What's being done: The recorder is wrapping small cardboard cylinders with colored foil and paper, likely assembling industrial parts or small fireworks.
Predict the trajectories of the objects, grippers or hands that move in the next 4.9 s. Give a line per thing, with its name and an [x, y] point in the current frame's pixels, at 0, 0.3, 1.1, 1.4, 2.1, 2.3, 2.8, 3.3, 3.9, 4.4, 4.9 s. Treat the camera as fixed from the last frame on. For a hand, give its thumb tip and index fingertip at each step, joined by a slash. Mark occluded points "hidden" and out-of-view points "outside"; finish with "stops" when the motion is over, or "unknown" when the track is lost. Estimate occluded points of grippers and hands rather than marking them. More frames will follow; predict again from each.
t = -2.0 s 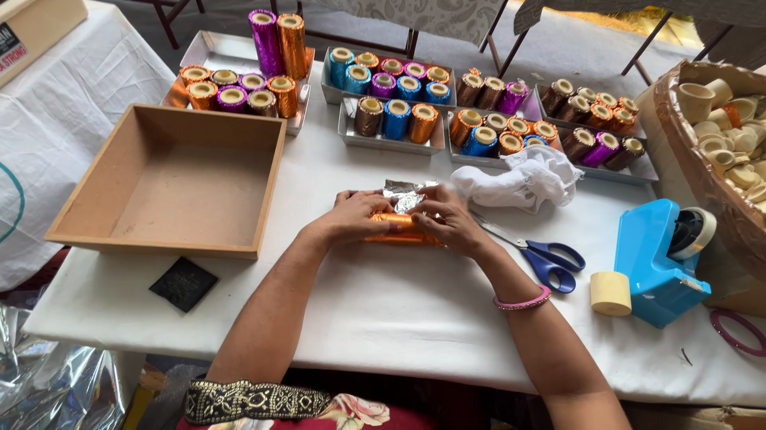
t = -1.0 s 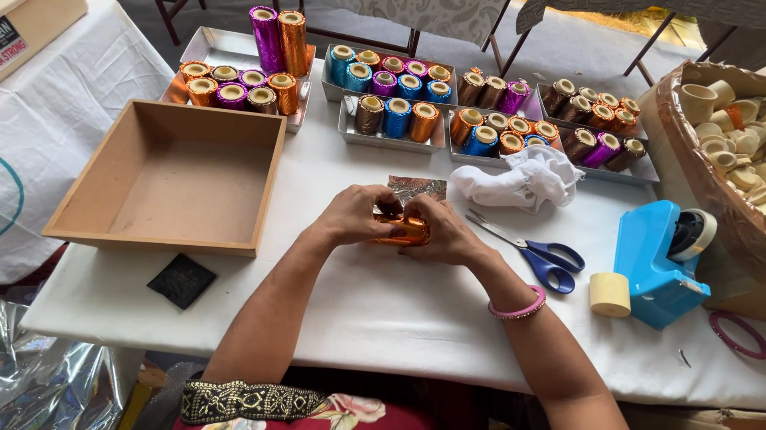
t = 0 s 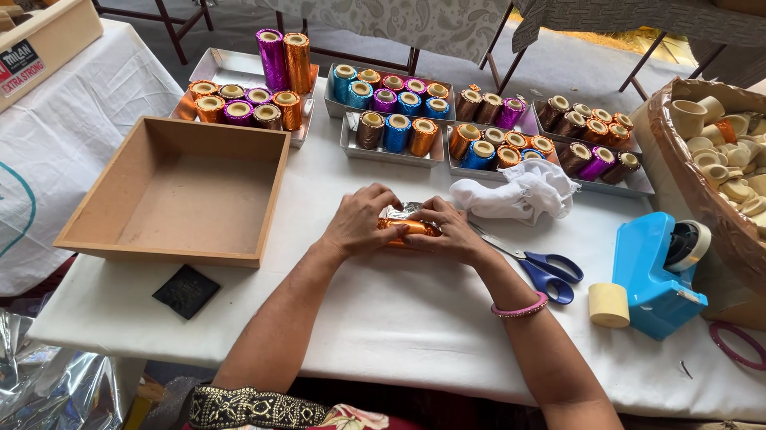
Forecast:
orange foil-wrapped cylinder: [407, 228] [409, 221] [406, 214] [406, 222] [405, 210] [400, 220] [395, 222] [414, 214] [418, 208] stops
left hand: [406, 233]/[395, 209] [397, 234]/[399, 210] [403, 223]/[401, 199] [405, 223]/[393, 198] [394, 221]/[397, 197] [388, 234]/[390, 209] [392, 235]/[395, 213] [397, 224]/[401, 209] [404, 229]/[403, 207] stops
right hand: [409, 241]/[408, 221] [412, 236]/[417, 203] [406, 232]/[411, 203] [413, 241]/[413, 213] [411, 225]/[413, 198] [408, 234]/[409, 202] [411, 228]/[406, 217] [412, 227]/[409, 218] [590, 266]/[618, 242] [696, 271]/[689, 277] [696, 295]/[693, 295]

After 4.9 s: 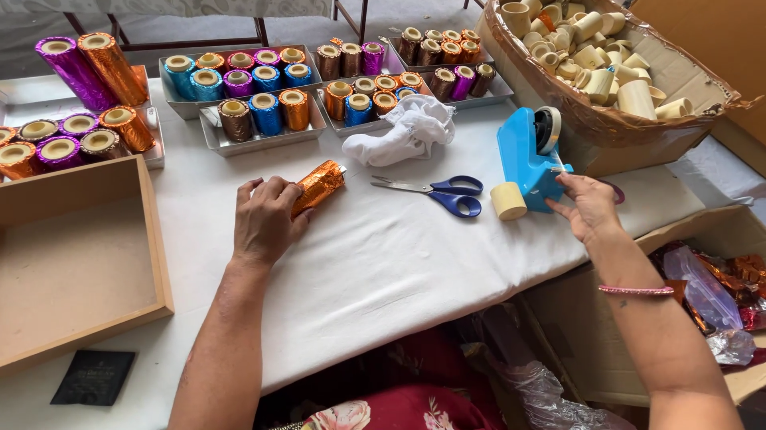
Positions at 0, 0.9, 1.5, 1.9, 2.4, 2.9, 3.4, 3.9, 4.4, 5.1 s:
orange foil-wrapped cylinder: [315, 186] [316, 195] [317, 197] [317, 198] [297, 170] [304, 192] stops
left hand: [310, 214]/[299, 192] [310, 222]/[301, 205] [311, 220]/[301, 189] [310, 223]/[305, 201] [302, 187]/[236, 154] [316, 214]/[294, 180] [325, 211]/[300, 180] [318, 206]/[294, 183] [316, 207]/[298, 185] [295, 199]/[290, 190]
right hand: [564, 177]/[562, 178] [330, 193]/[329, 147] [317, 201]/[327, 167] [325, 196]/[308, 148] [297, 199]/[308, 134] [319, 213]/[312, 180] [311, 214]/[304, 171] [317, 197]/[309, 131] [312, 195]/[319, 136] [328, 165]/[313, 148]

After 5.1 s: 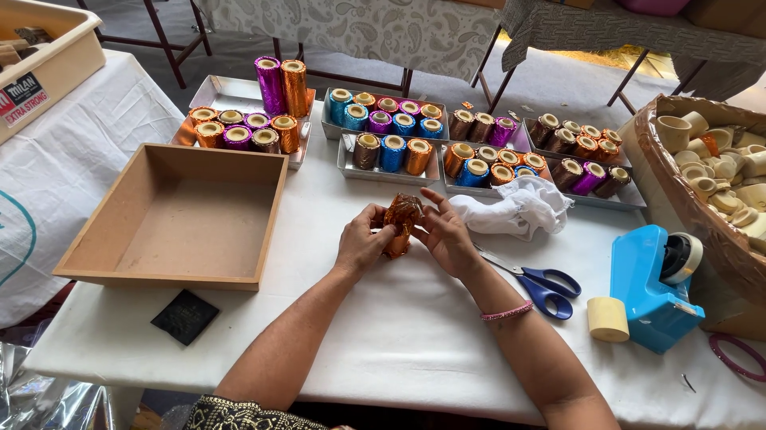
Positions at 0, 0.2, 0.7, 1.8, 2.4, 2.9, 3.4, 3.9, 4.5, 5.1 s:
orange foil-wrapped cylinder: [401, 223] [399, 225] [399, 235] [403, 235] [407, 225] [404, 223] [408, 230] [407, 238] [404, 240] [400, 239]
left hand: [392, 228]/[389, 219] [395, 226]/[390, 220] [398, 222]/[399, 222] [400, 236]/[407, 221] [404, 236]/[402, 217] [402, 237]/[399, 214] [413, 250]/[408, 216] [413, 251]/[411, 221] [408, 246]/[408, 223] [398, 232]/[404, 222]
right hand: [432, 209]/[424, 189] [419, 218]/[420, 190] [413, 229]/[418, 192] [411, 224]/[410, 215] [409, 239]/[407, 209] [429, 217]/[410, 203] [416, 231]/[408, 206] [406, 235]/[408, 228] stops

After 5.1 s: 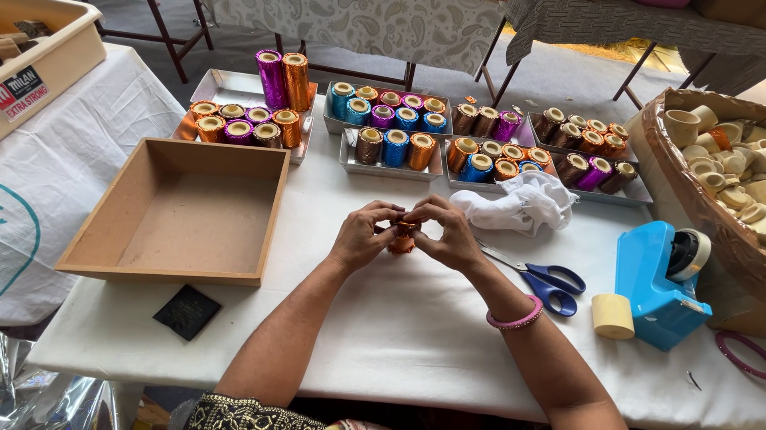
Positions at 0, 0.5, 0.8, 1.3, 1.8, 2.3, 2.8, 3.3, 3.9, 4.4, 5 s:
left hand: [400, 228]/[406, 218] [399, 224]/[403, 219] [402, 238]/[406, 217] [403, 238]/[409, 215] [412, 238]/[407, 215] [398, 228]/[399, 210] [398, 225]/[403, 217] [394, 224]/[400, 221] [392, 223]/[397, 223] [397, 235]/[400, 223] [403, 238]/[404, 229]

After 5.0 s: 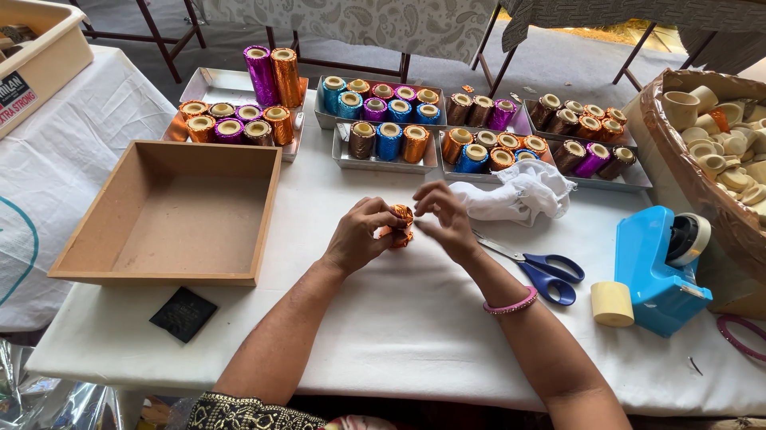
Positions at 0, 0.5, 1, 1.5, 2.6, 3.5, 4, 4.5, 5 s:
left hand: [398, 234]/[399, 225] [411, 239]/[406, 232] [410, 237]/[404, 234] [410, 238]/[405, 234] [405, 234]/[402, 202] [402, 227]/[400, 217] [405, 231]/[405, 222] stops
right hand: [411, 225]/[415, 216] [418, 216]/[410, 209] [414, 209]/[411, 204] [415, 206]/[418, 191] [407, 228]/[406, 221] [410, 224]/[415, 202] stops

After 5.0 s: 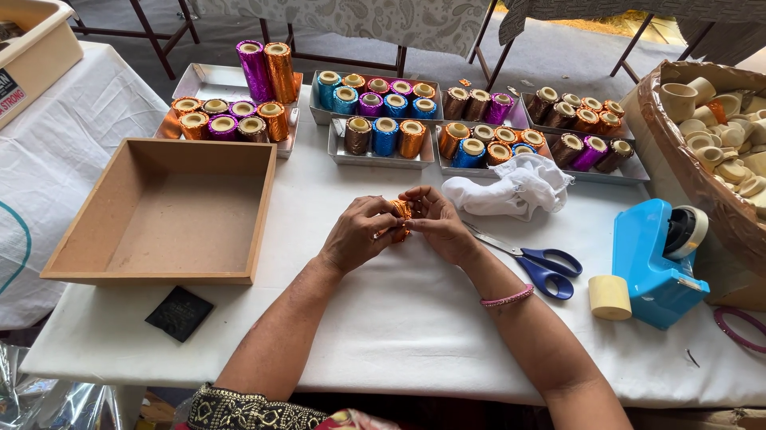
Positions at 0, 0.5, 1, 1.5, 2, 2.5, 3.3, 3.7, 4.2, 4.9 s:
left hand: [402, 234]/[400, 224] [376, 214]/[388, 206] [401, 233]/[403, 222] [405, 229]/[405, 221] [405, 225]/[404, 219] [402, 227]/[403, 219] [403, 234]/[404, 224] [403, 236]/[394, 204] [404, 233]/[402, 225] [415, 238]/[396, 179]
right hand: [410, 222]/[408, 194] [407, 224]/[402, 206] [407, 221]/[409, 198] [481, 256]/[484, 230] [693, 262]/[684, 273] [702, 277]/[696, 279] [478, 266]/[479, 230] [411, 221]/[428, 187] [414, 231]/[418, 203] [415, 222]/[428, 182]

